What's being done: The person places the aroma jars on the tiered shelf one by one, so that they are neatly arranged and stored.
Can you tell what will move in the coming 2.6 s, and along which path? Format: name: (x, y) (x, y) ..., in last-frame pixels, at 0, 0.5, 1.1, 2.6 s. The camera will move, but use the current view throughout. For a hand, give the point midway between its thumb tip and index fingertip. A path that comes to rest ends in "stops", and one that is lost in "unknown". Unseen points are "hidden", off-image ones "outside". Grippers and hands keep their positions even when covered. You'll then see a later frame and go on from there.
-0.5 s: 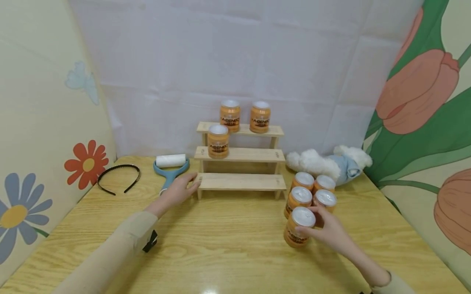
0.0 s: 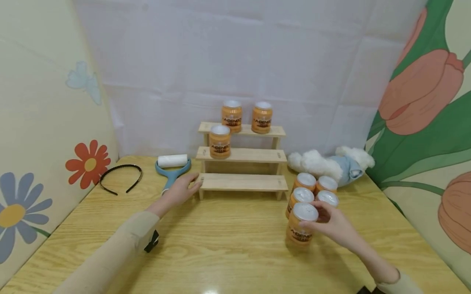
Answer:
orange aroma jar with white lid: (301, 225) (299, 202) (283, 169) (247, 145)
right hand: (288, 211) (287, 187) (271, 156) (234, 134)

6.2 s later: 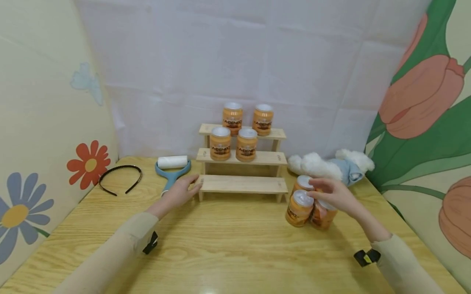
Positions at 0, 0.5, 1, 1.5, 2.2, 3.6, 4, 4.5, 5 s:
orange aroma jar with white lid: (323, 212) (323, 212) (324, 215) (324, 215) (329, 207) (303, 157) (288, 148) (276, 144) (271, 147)
right hand: (293, 186) (306, 194) (304, 199) (309, 204) (314, 194) (290, 147) (274, 139) (264, 135) (256, 136)

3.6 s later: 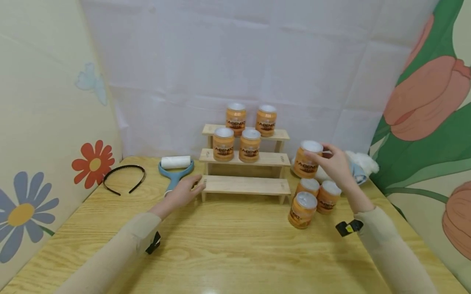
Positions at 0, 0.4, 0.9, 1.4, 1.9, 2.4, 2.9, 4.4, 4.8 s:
orange aroma jar with white lid: (308, 159) (292, 150) (280, 146) (274, 148) stops
right hand: (293, 149) (278, 140) (267, 136) (260, 137) (260, 139) (259, 139) (258, 138) (287, 165) (289, 185)

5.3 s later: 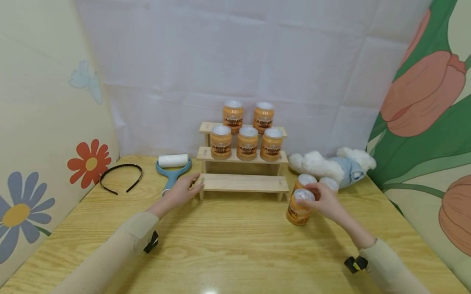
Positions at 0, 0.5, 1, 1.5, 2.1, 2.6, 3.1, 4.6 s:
orange aroma jar with white lid: (300, 207) (301, 209) (303, 210) (303, 209) (303, 210) (301, 206) (289, 195) (232, 175)
right hand: (284, 193) (287, 195) (289, 198) (289, 201) (289, 200) (287, 196) (276, 185) (218, 165)

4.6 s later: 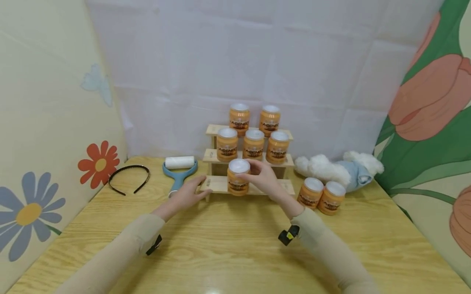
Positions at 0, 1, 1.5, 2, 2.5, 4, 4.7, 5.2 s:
orange aroma jar with white lid: (238, 177) (226, 174) stops
right hand: (224, 167) (214, 165) (212, 164) (214, 165) (221, 167) (288, 179) (291, 182) (293, 186)

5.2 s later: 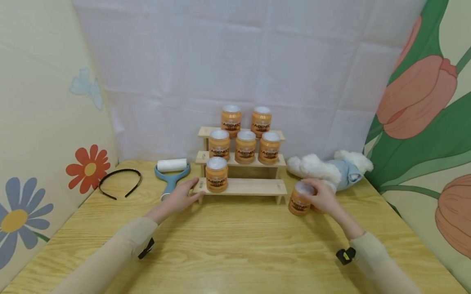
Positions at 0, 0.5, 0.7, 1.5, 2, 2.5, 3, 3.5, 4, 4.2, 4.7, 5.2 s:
orange aroma jar with white lid: (301, 199) (299, 202) (300, 203) (292, 206) (278, 188) (261, 180) (249, 180) (246, 178) stops
right hand: (285, 186) (284, 190) (285, 191) (276, 194) (262, 176) (246, 167) (235, 167) (232, 166) (230, 165) (229, 165) (230, 165) (247, 167)

